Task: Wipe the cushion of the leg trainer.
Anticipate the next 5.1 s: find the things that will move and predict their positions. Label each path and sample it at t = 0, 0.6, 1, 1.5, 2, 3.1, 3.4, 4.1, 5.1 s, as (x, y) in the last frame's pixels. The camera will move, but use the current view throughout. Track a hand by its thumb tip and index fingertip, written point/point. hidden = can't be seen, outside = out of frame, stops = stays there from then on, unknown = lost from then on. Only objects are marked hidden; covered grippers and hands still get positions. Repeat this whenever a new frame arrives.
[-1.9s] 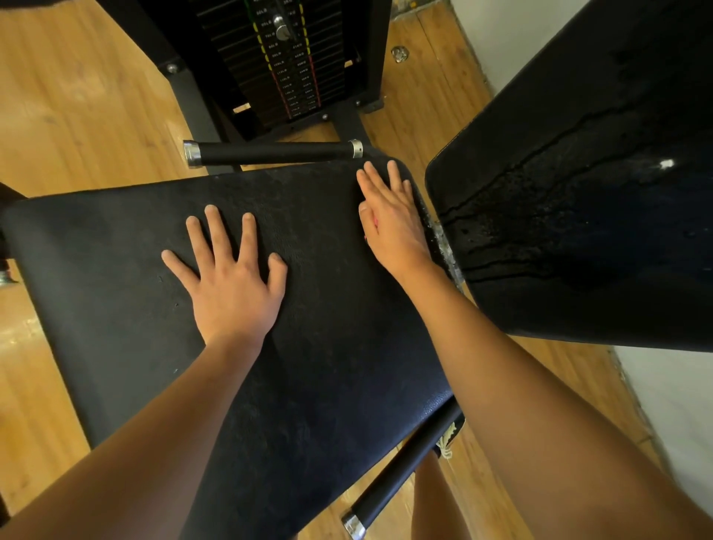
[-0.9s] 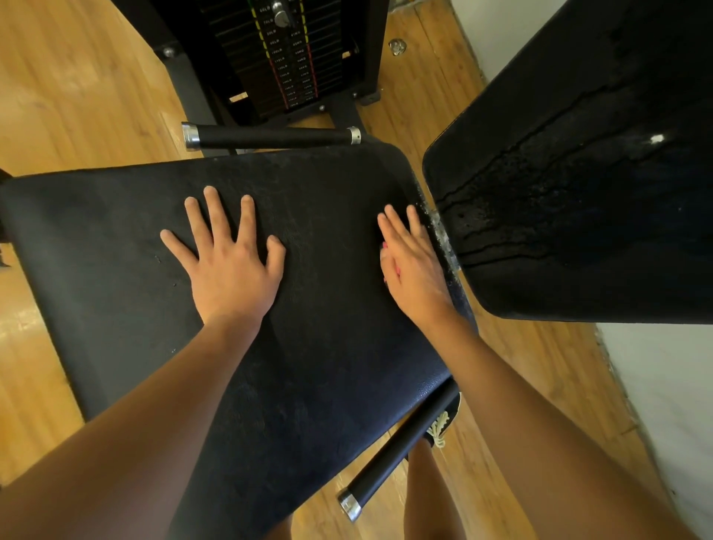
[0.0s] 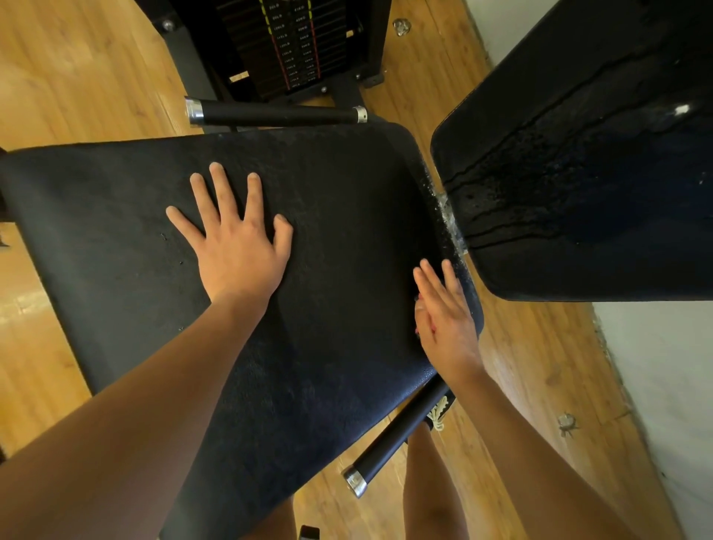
pink and dark gray cleaning cloth: (421, 305) (413, 282) (436, 341) (377, 194) hidden hidden hidden hidden hidden
right hand: (421, 297)/(419, 266) (415, 277)/(407, 245) (439, 317)/(433, 291) (382, 165)/(373, 138) (368, 123)/(355, 96) (390, 196)/(377, 163) (384, 178)/(371, 145) (394, 201)/(383, 170) (422, 262)/(411, 232)

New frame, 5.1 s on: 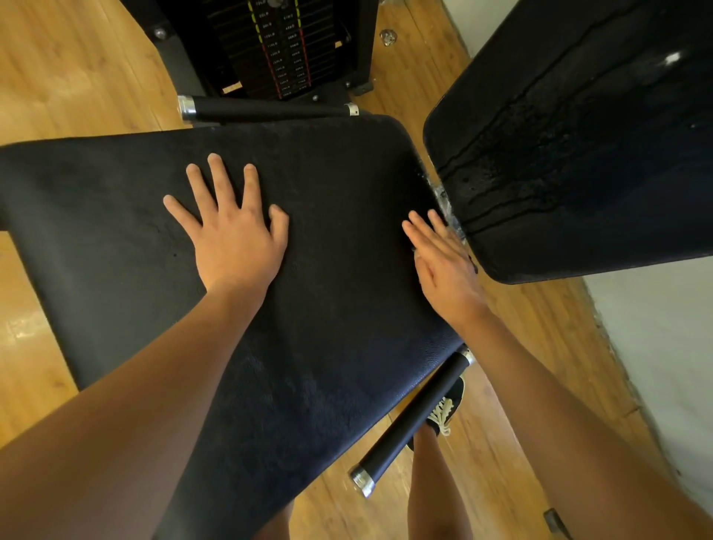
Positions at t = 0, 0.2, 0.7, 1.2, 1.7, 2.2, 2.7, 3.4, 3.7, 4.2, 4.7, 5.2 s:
pink and dark gray cleaning cloth: hidden hidden (445, 293) (450, 310) (449, 295) (420, 325) (388, 358) (292, 431) (313, 410) (254, 461) (259, 457) hidden
left hand: (270, 205)/(242, 167) (270, 205)/(243, 168) (281, 217)/(261, 177) (312, 290)/(316, 244) (298, 302)/(307, 257) (299, 302)/(309, 257) (298, 302)/(308, 258) (299, 300)/(309, 256) (299, 300)/(309, 255) (300, 301)/(308, 257) (298, 302)/(309, 256) (311, 296)/(317, 250)
right hand: (420, 250)/(408, 220) (431, 285)/(423, 254) (446, 292)/(450, 268) (450, 302)/(463, 289) (451, 299)/(479, 286) (454, 303)/(481, 292) (391, 362)/(423, 349) (294, 438)/(330, 409) (313, 414)/(345, 385) (250, 469)/(294, 436) (253, 469)/(276, 437) (338, 409)/(343, 376)

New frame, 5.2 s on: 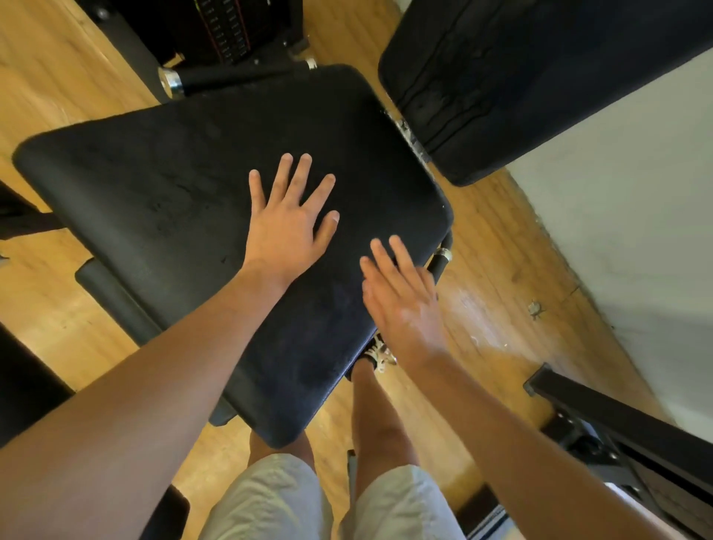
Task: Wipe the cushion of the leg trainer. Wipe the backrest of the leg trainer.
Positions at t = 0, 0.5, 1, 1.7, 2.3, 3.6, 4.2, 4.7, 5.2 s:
left hand: (330, 210)/(324, 175) (450, 97)/(432, 44) outside outside outside outside outside outside outside
right hand: (371, 285)/(369, 261) (513, 99)/(508, 51) outside unknown

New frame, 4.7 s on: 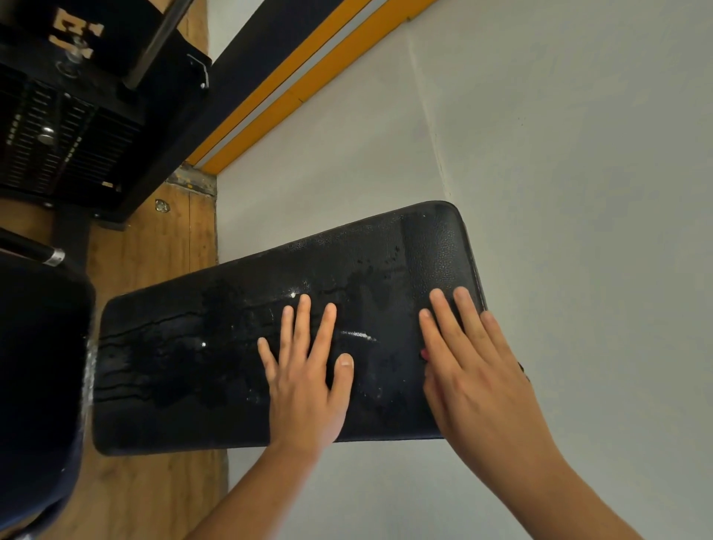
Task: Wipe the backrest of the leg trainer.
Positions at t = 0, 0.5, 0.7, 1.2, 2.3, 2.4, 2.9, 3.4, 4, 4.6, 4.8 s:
pink and dark gray cleaning cloth: (426, 355) (486, 303) (479, 281) (472, 274) hidden hidden (460, 268) (491, 376) (389, 344) (401, 378) (395, 393)
left hand: (338, 352)/(327, 304) (337, 353)/(325, 306) (336, 351)/(326, 304) (336, 352)/(326, 304) (336, 353)/(326, 307) (337, 354)/(327, 307) (336, 352)/(327, 306) (328, 352)/(315, 303) (287, 334)/(275, 294) stops
right hand: (436, 362)/(432, 310) (397, 273)/(396, 226) (388, 248)/(392, 205) (376, 236)/(386, 199) (402, 357)/(399, 306) (396, 324)/(395, 275) (369, 244)/(372, 200) (395, 351)/(391, 301) (396, 346)/(398, 307) (387, 363)/(390, 324) (386, 376)/(391, 338)

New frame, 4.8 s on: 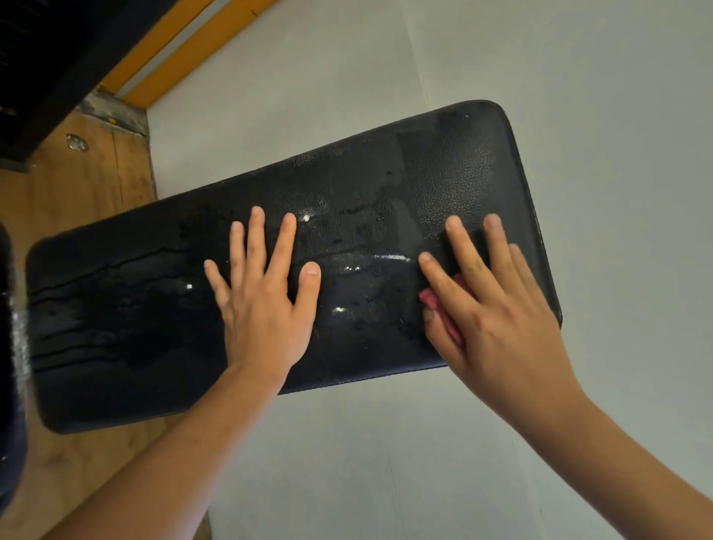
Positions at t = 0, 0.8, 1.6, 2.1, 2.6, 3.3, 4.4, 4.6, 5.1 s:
pink and dark gray cleaning cloth: (444, 312) (421, 269) (420, 209) (467, 166) (381, 199) (484, 319) (455, 237) (433, 188) (360, 219)
right hand: (435, 295)/(434, 255) (426, 258)/(435, 213) (400, 221)/(394, 176) (383, 122)/(387, 84) (389, 200)/(392, 155) (393, 296)/(391, 245) (368, 208)/(372, 158) (352, 152)/(354, 103) (366, 217)/(371, 169)

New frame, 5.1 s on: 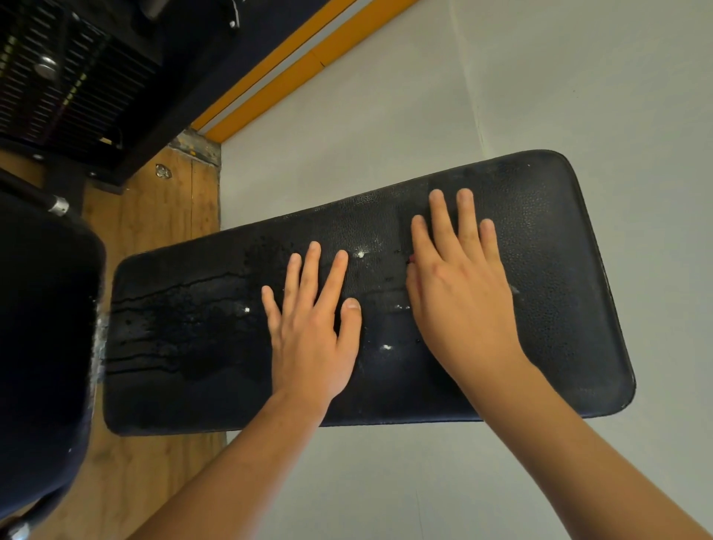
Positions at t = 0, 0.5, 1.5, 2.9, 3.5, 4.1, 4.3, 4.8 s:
pink and dark gray cleaning cloth: (413, 261) (485, 232) (384, 245) (368, 213) (376, 249) (388, 285) (386, 283) (385, 274)
left hand: (344, 297)/(337, 251) (344, 298)/(337, 251) (384, 252)/(369, 208) (385, 221)/(394, 183) (393, 257)/(385, 216) (411, 295)/(400, 252) (408, 293)/(397, 250) (408, 286)/(406, 240)
right hand: (420, 259)/(427, 213) (395, 193)/(407, 151) (449, 272)/(448, 219) (441, 269)/(447, 215) (442, 268)/(447, 210) stops

